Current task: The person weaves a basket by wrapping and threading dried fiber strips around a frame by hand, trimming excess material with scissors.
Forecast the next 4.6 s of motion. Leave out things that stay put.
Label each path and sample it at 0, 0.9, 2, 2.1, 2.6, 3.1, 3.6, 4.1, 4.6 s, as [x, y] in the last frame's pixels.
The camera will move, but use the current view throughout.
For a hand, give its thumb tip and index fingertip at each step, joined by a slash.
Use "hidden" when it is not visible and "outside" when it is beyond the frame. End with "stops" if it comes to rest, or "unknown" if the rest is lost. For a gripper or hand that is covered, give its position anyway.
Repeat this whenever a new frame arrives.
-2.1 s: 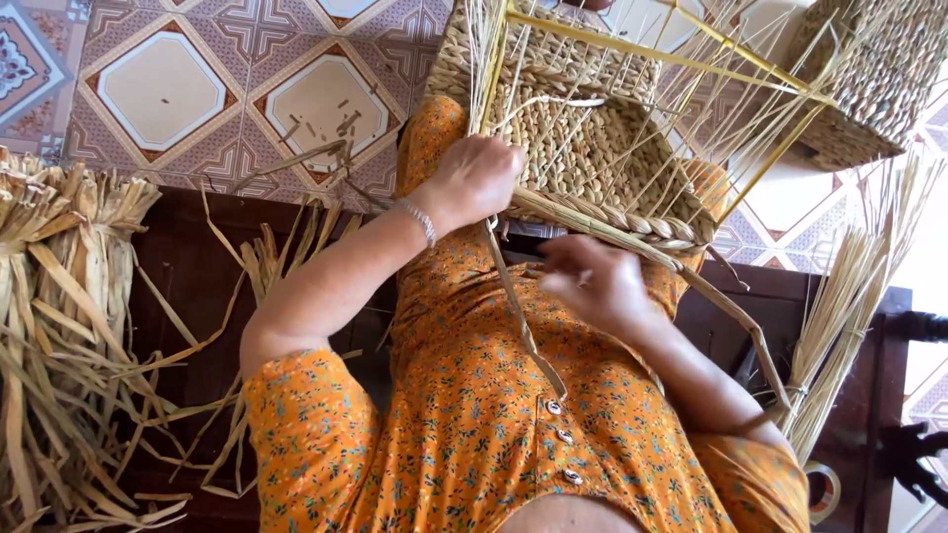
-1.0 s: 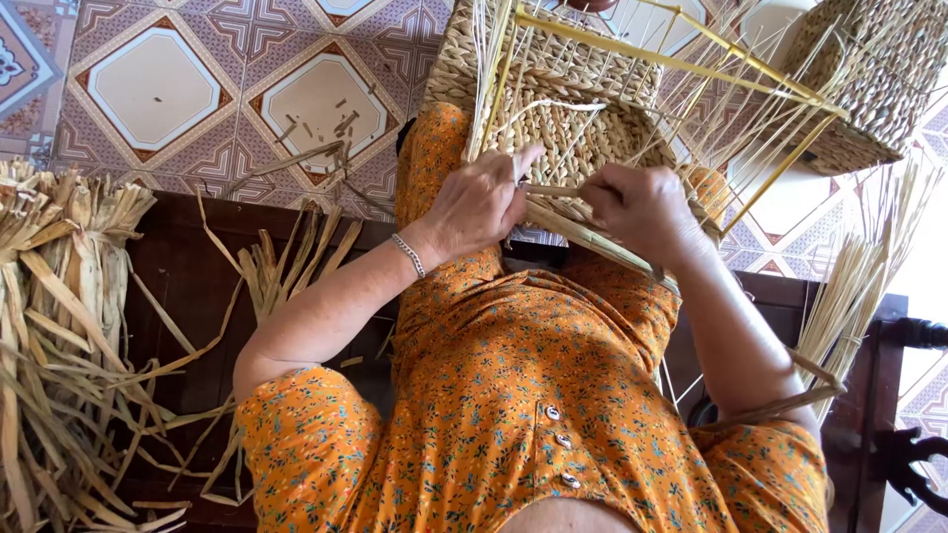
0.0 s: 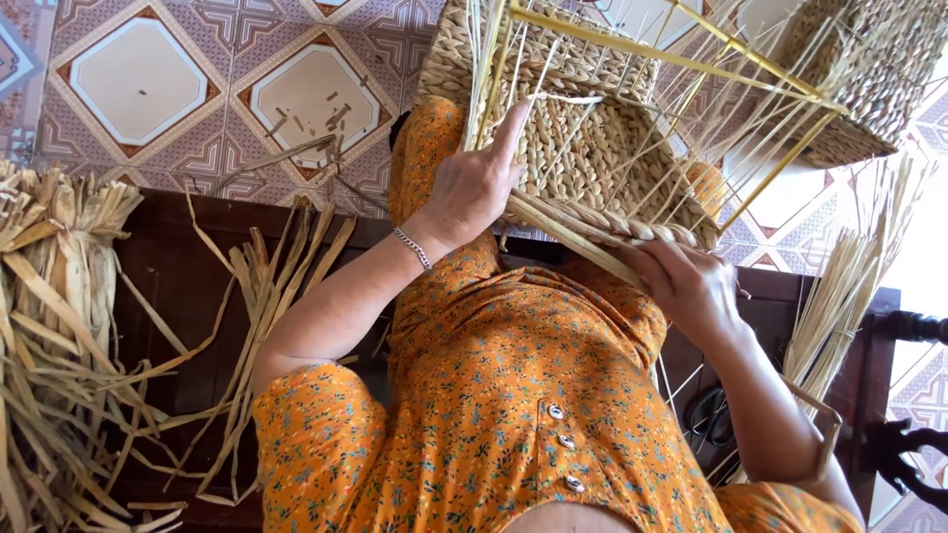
unfinished woven basket with yellow frame: [610, 136] [563, 143] [592, 137] [596, 134] [602, 132] [596, 133] [596, 132] [602, 140] [595, 138]
long dried fiber strip: hidden [262, 299] [715, 325] [798, 330] [697, 276] [688, 276] [695, 287] [724, 268] [621, 289]
shorter dried fiber strip: [630, 275] [580, 225] [627, 284] [625, 281] hidden hidden hidden hidden hidden
left hand: [520, 161]/[518, 102] [315, 247]/[312, 246] [497, 185]/[496, 164] [498, 186]/[496, 177] [495, 215]/[481, 217] [507, 179]/[503, 174] [527, 172]/[522, 169] [509, 220]/[528, 207] [535, 217]/[534, 194]
right hand: [633, 257]/[639, 253] [680, 269]/[674, 273] unknown

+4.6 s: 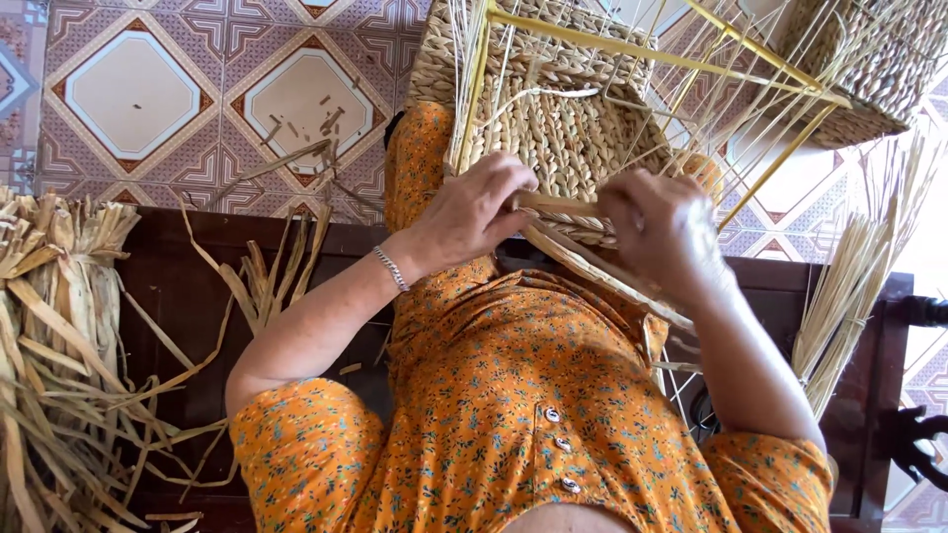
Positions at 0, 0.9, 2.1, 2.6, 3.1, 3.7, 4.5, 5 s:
long dried fiber strip: [622, 281] [645, 291] [721, 304] [739, 297] [756, 290] [725, 268] [610, 161] [644, 96]
shorter dried fiber strip: hidden hidden hidden hidden [683, 261] [745, 271] [820, 265] [820, 265]
left hand: [532, 215]/[530, 192] [552, 176]/[558, 166] [562, 205]/[564, 197] [560, 187]/[552, 193] [570, 182]/[567, 173] [566, 181]/[576, 140] [579, 200]/[584, 181] [593, 196]/[588, 193]
right hand: [596, 199]/[601, 203] [601, 260]/[605, 240] [624, 212]/[632, 208] [591, 214]/[624, 226] [756, 318]/[773, 298] [813, 363]/[891, 317] [699, 199]/[698, 196] [636, 180]/[636, 133]

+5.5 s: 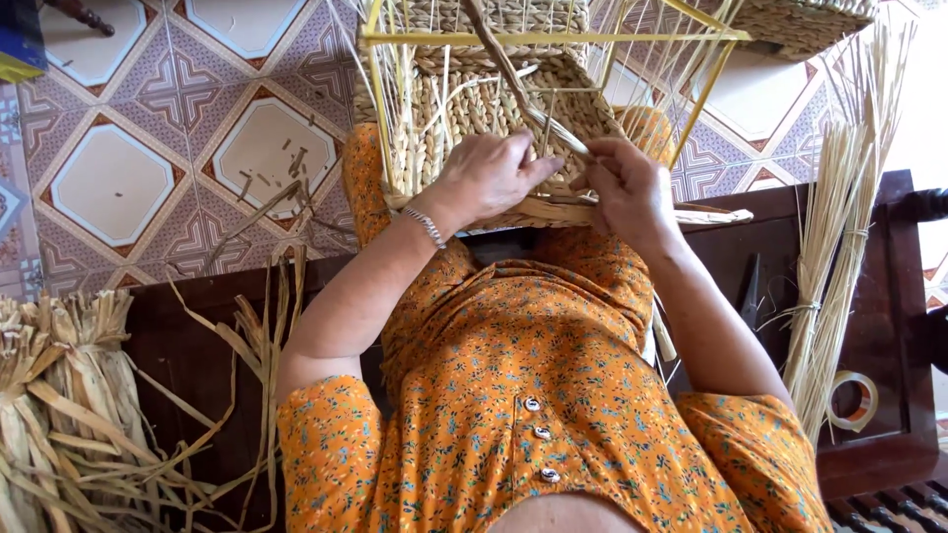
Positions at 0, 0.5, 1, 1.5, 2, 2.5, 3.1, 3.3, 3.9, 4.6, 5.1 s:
long dried fiber strip: [515, 86] [509, 89] [621, 154] [709, 193] [700, 173] [730, 273] [745, 217] [702, 215] [699, 249] [664, 291] [670, 278]
shorter dried fiber strip: [689, 216] [689, 216] [689, 216] [689, 216] [654, 213] [706, 257] [614, 278] [626, 275] [628, 279] [846, 210] [844, 185]
left hand: [553, 165]/[519, 167] [542, 159]/[522, 172] [532, 151]/[519, 158] [541, 154]/[531, 112] [541, 169]/[536, 170] [554, 189]/[563, 175] [560, 201]/[562, 180] [544, 204]/[540, 203] [555, 169]/[554, 158] [562, 235]/[579, 191] [568, 202]/[570, 189]
right hand: [589, 166]/[585, 155] [580, 187]/[573, 173] [653, 210]/[646, 216] [805, 210]/[772, 190] [582, 228]/[596, 198] [597, 209]/[603, 198] [597, 195]/[603, 188] [570, 198]/[603, 193] [593, 218]/[608, 208] [646, 193]/[650, 186] [625, 193]/[636, 186]

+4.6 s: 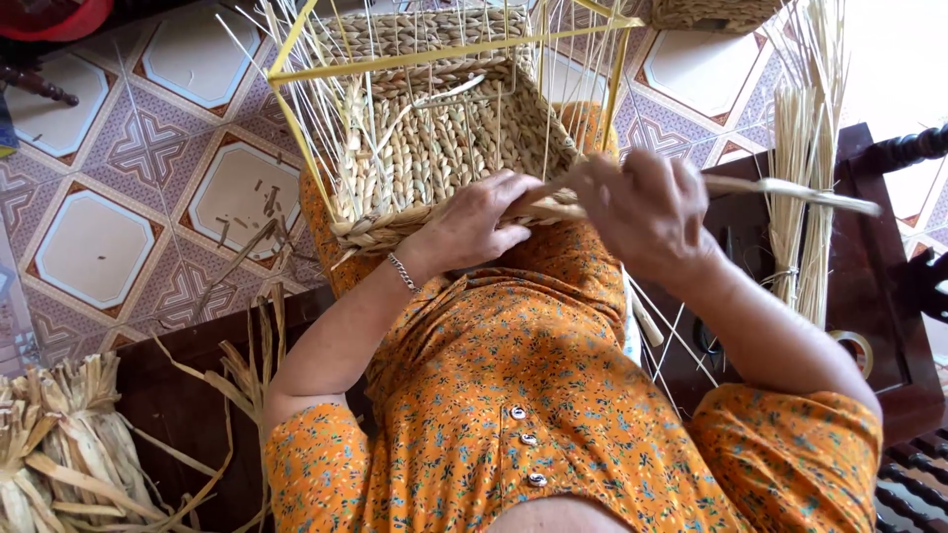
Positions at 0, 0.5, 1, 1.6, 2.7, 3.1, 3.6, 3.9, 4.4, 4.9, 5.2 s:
unfinished woven basket with yellow frame: [452, 133] [450, 135] [450, 133] [445, 138] [436, 134] [439, 137] [438, 139] [438, 140] [433, 139] stops
long dried fiber strip: [630, 274] [631, 261] [626, 282] [712, 223] [690, 212] [696, 269] [662, 258] [669, 273] [648, 291] [645, 265] [647, 261]
shorter dried fiber strip: [711, 184] [714, 162] [676, 235] hidden hidden hidden [717, 171] [735, 166] [673, 176] [666, 171] [695, 192]
left hand: [523, 234]/[533, 189] [523, 201]/[522, 188] [519, 182]/[515, 177] [531, 190]/[542, 171] [528, 185]/[522, 191] [540, 172]/[550, 149] [563, 220]/[564, 192] [580, 213]/[562, 202] [575, 199]/[556, 198] [571, 199]/[571, 189] [562, 181]/[545, 181]
right hand: [588, 183]/[590, 176] [574, 185]/[584, 177] [559, 207]/[574, 194] [605, 221]/[618, 212] [562, 196]/[582, 179] [591, 237]/[591, 211] [615, 174]/[630, 168] [611, 167]/[636, 167] [619, 172]/[647, 179] [625, 182]/[628, 187] [586, 194]/[610, 191]

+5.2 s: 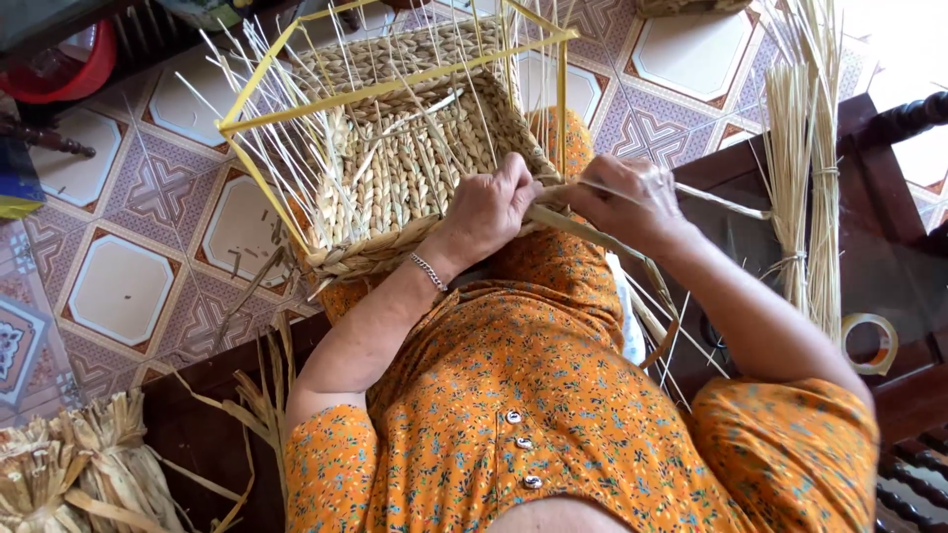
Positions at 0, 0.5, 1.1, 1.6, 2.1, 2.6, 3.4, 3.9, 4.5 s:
unfinished woven basket with yellow frame: [410, 154] [412, 163] [436, 159] [400, 182] [409, 189] [405, 187] [383, 163] [383, 163] [399, 155]
black scissors: [721, 318] [721, 318] [766, 277] [741, 272] [631, 236] [532, 177] [622, 208] [747, 249] [720, 293]
long dried fiber strip: [640, 258] [624, 285] [624, 285] [624, 285] [624, 285] [624, 285] [624, 285] [624, 285] [610, 249]
shorter dried fiber strip: [667, 185] [622, 252] stops
left hand: [539, 187]/[523, 188] [532, 170]/[526, 169] [506, 45]/[500, 47] [445, 10]/[447, 15] [511, 24]/[503, 22] [530, 29]/[517, 24] [594, 262]/[586, 259] [469, 264]/[469, 254] [509, 194]/[506, 171]
right hand: [562, 197]/[588, 192] [622, 225]/[613, 245] [725, 307]/[743, 297] [735, 289]/[767, 276] [653, 261]/[686, 185] [602, 214]/[612, 143] [615, 227]/[642, 183] [750, 270]/[767, 256] [706, 323]/[737, 292]

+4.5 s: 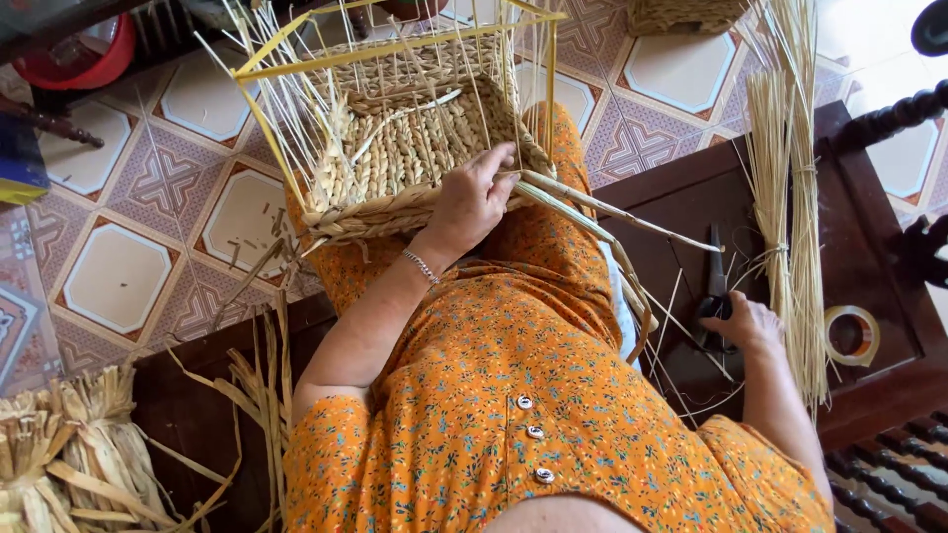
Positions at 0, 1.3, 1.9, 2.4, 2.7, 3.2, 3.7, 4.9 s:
long dried fiber strip: [610, 241] [547, 36] [572, 98] [650, 114] [712, 117] [446, 242] [459, 272] [482, 306]
shorter dried fiber strip: [622, 216] [622, 216] [622, 216] [622, 216] [622, 216] [648, 182] [676, 138] hidden
left hand: [517, 178]/[515, 156] [527, 152]/[519, 130] [544, 149]/[541, 142] [551, 129]/[538, 146] [560, 157]/[542, 128] [520, 174]/[525, 160] [512, 182]/[520, 169] [526, 156]/[513, 120]
right hand: [700, 324]/[730, 295] [569, 139]/[562, 129] [582, 108]/[573, 126] [642, 131]/[631, 137] [636, 146]/[627, 140] [561, 218]/[582, 219] [550, 152]/[544, 152] [529, 161]/[526, 165]

